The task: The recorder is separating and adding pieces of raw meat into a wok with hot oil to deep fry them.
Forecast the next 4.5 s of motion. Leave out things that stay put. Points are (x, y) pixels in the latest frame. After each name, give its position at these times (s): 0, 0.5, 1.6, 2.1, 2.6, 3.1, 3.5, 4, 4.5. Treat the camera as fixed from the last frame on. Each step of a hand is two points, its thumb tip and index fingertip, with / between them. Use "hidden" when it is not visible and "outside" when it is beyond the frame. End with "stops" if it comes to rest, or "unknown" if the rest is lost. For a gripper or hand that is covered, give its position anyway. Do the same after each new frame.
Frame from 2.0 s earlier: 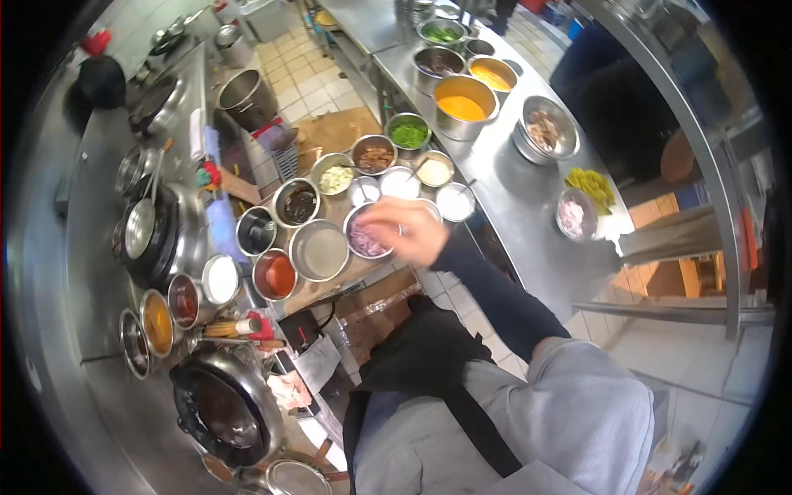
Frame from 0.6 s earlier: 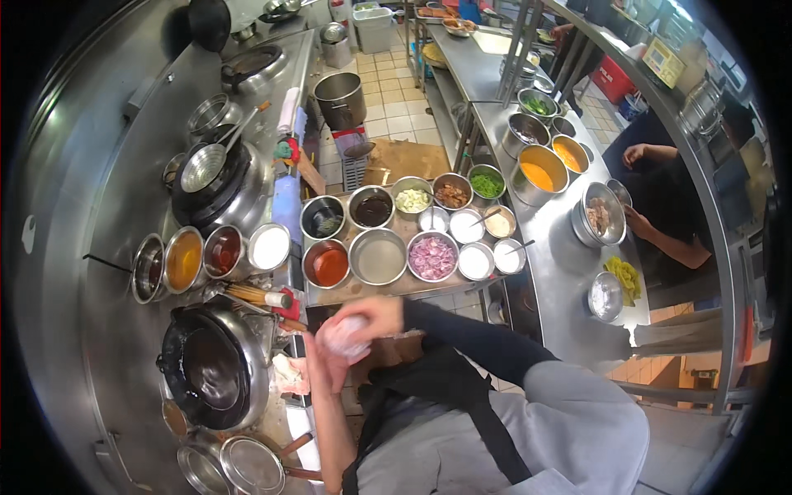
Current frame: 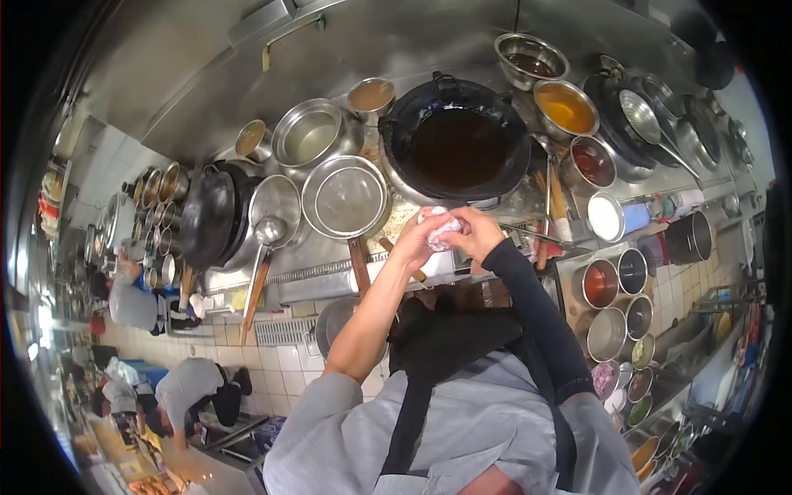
bunch of starch-coated raw meat: (442, 230) (417, 211) (396, 202) (392, 203) (388, 211) (387, 204) (379, 204) stops
small piece of coated meat: hidden hidden (392, 146) (393, 138) (374, 138) (402, 125) (398, 115) (408, 137) (375, 106)
left hand: (442, 216)/(442, 211) (416, 209)/(413, 204) (406, 209)/(401, 200) (410, 210)/(403, 200) (404, 218)/(401, 206) (397, 214)/(396, 200) (392, 213)/(390, 201) (389, 209)/(386, 200) (388, 206)/(383, 199)
right hand: (445, 237)/(450, 218) (431, 220)/(429, 216) (442, 202)/(431, 190) (432, 194)/(427, 189) (432, 192)/(422, 189) (442, 185)/(438, 183) (448, 180)/(443, 170) (446, 178)/(444, 176) (412, 201)/(405, 190)

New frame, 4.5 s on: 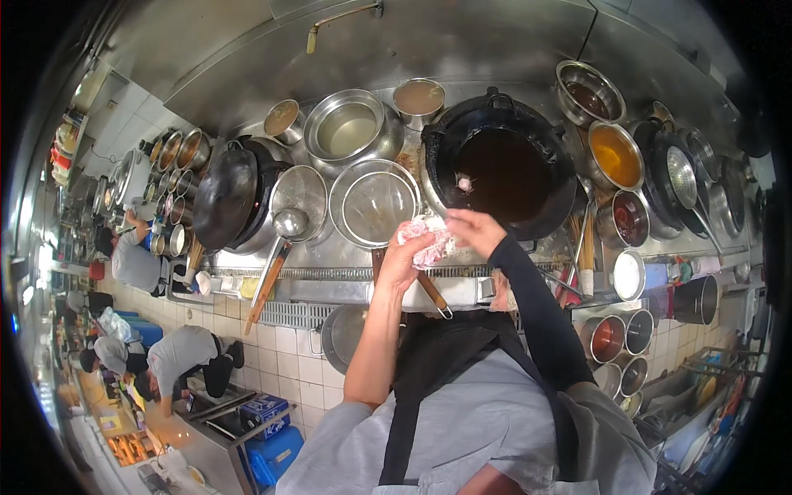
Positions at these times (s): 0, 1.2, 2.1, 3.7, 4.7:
bunch of starch-coated raw meat: (427, 240) (443, 244) (412, 242) (437, 242) (454, 258)
small piece of coated meat: hidden hidden (511, 217) (478, 171) hidden
left hand: (430, 235)/(424, 222) (449, 244)/(442, 229) (421, 236)/(414, 220) (438, 230)/(439, 225) (442, 263)/(462, 237)
right hand: (454, 230)/(447, 214) (459, 244)/(459, 236) (516, 215)/(507, 208) (451, 255)/(446, 231) (485, 240)/(472, 232)

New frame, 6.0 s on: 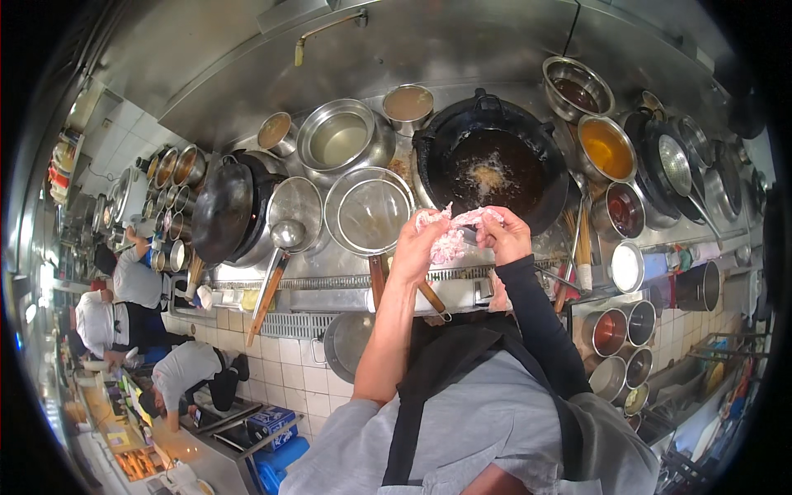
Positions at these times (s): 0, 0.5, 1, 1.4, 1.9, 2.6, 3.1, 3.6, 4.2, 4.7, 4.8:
bunch of starch-coated raw meat: (443, 235) (445, 236) (445, 235) (444, 233) (457, 225) (449, 231) (445, 241) (449, 240) (431, 234) (447, 243) (449, 244)
left hand: (444, 222)/(445, 217) (452, 228)/(445, 220) (446, 225)/(440, 218) (444, 224)/(436, 220) (459, 224)/(448, 219) (450, 227)/(439, 220) (451, 238)/(438, 228) (453, 237)/(440, 226) (434, 225)/(425, 216) (456, 240)/(443, 229) (459, 244)/(446, 230)
right hand: (483, 219)/(479, 213) (466, 240)/(459, 233) (476, 228)/(475, 218) (487, 222)/(483, 213) (481, 197)/(472, 197) (485, 210)/(482, 200) (473, 243)/(466, 234) (492, 244)/(483, 236) (507, 229)/(495, 218) (464, 229)/(459, 223) (463, 228)/(458, 216)

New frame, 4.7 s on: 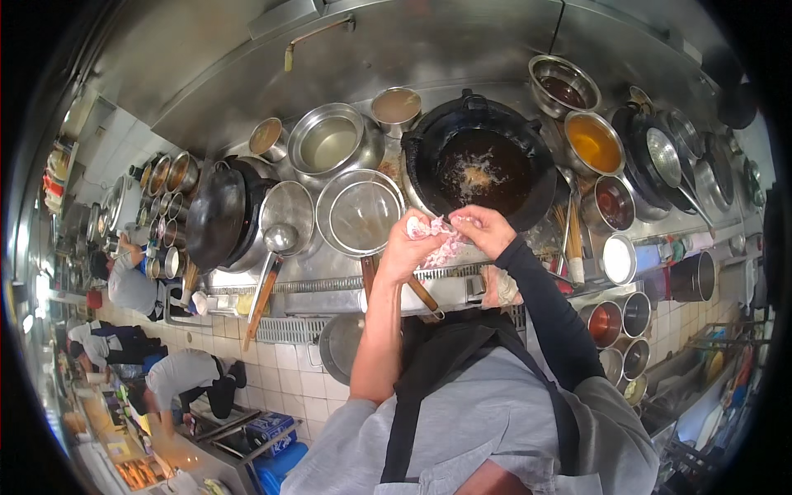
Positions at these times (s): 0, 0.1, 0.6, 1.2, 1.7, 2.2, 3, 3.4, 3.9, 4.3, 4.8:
bunch of starch-coated raw meat: (436, 240) (438, 241) (434, 241) (434, 238) (432, 234) (436, 233) (434, 233) (433, 231) (420, 228) (409, 233) (409, 237)
small piece of coated meat: hidden hidden hidden hidden hidden hidden hidden hidden (465, 224) (484, 221) (486, 220)
left hand: (444, 237)/(431, 226) (447, 240)/(435, 227) (442, 241)/(437, 225) (444, 236)/(441, 218) (435, 225)/(430, 211) (440, 224)/(428, 215) (426, 220)/(421, 213) (441, 231)/(429, 214) (431, 231)/(426, 221) (420, 231)/(410, 219) (420, 235)/(410, 223)
right hand: (452, 225)/(447, 220) (451, 224)/(446, 213) (464, 217)/(456, 216) (458, 224)/(453, 222) (457, 231)/(458, 229) (462, 227)/(457, 228) (454, 223)/(450, 222) (454, 228)/(445, 224) (467, 225)/(466, 224) (483, 216)/(479, 212) (485, 219)/(479, 209)

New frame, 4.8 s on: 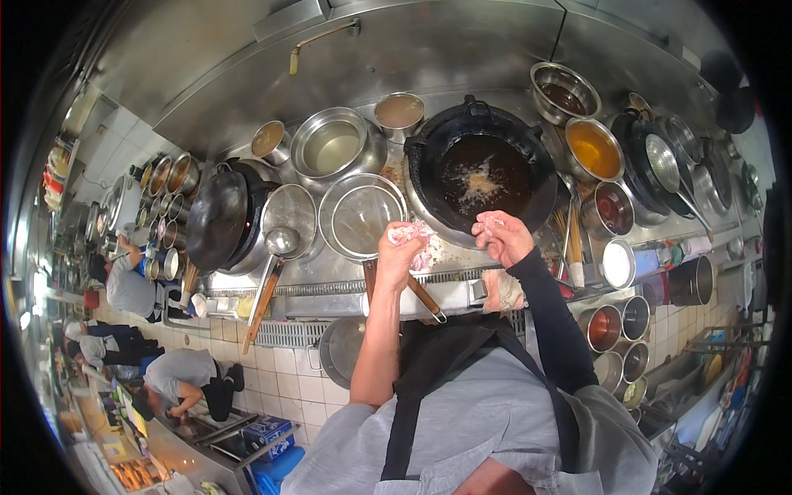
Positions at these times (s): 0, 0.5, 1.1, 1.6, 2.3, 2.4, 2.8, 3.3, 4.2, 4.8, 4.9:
bunch of starch-coated raw meat: (413, 241) (414, 242) (420, 245) (433, 242) (433, 245) (432, 245) (437, 250) (432, 244) (417, 244) (426, 247) (427, 247)
small piece of coated meat: (490, 225) (494, 218) (439, 199) (468, 167) hidden hidden hidden hidden hidden hidden hidden
small piece of coated meat: hidden hidden hidden hidden hidden hidden hidden (474, 234) (500, 222) (492, 233) (489, 230)
left hand: (424, 240)/(414, 227) (425, 239)/(415, 226) (427, 241)/(421, 226) (445, 247)/(438, 232) (427, 229)/(432, 225) (430, 228)/(433, 225) (442, 234)/(441, 232) (443, 236)/(437, 229) (424, 235)/(420, 231) (430, 240)/(425, 236) (434, 240)/(428, 236)
right hand: (489, 224)/(483, 214) (486, 225)/(483, 218) (456, 211)/(455, 197) (452, 239)/(446, 228) (452, 245)/(443, 229) (451, 246)/(446, 229) (453, 246)/(449, 226) (474, 224)/(465, 215) (501, 219)/(494, 208) (489, 227)/(484, 226) (484, 228)/(481, 229)

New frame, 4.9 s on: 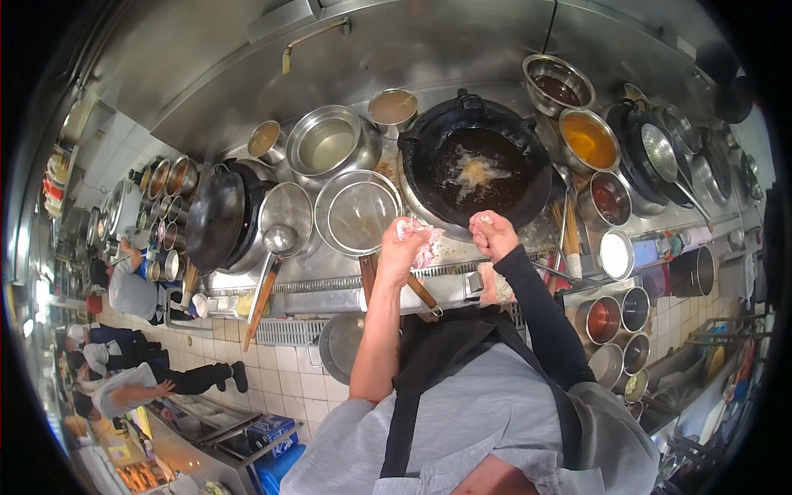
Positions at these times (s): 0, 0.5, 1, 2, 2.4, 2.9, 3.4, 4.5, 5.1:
bunch of starch-coated raw meat: (420, 240) (418, 242) (425, 245) (422, 255) (427, 245) (435, 242) (442, 239) (441, 222) (441, 229)
small piece of coated meat: (481, 222) (493, 217) (445, 199) hidden hidden hidden hidden hidden hidden
left hand: (426, 233)/(420, 229) (423, 233)/(418, 228) (420, 232)/(424, 224) (417, 224)/(432, 233) (425, 224)/(430, 225) (442, 237)/(437, 228) (441, 233)/(438, 224) (447, 224)/(442, 219) (445, 229)/(443, 218)
right hand: (477, 220)/(473, 222) (487, 218)/(485, 207) (464, 210)/(463, 189) (458, 238)/(449, 230) (438, 252)/(435, 250) (456, 241)/(446, 236) (465, 227)/(457, 226) (476, 203)/(464, 191) (464, 220)/(456, 206)

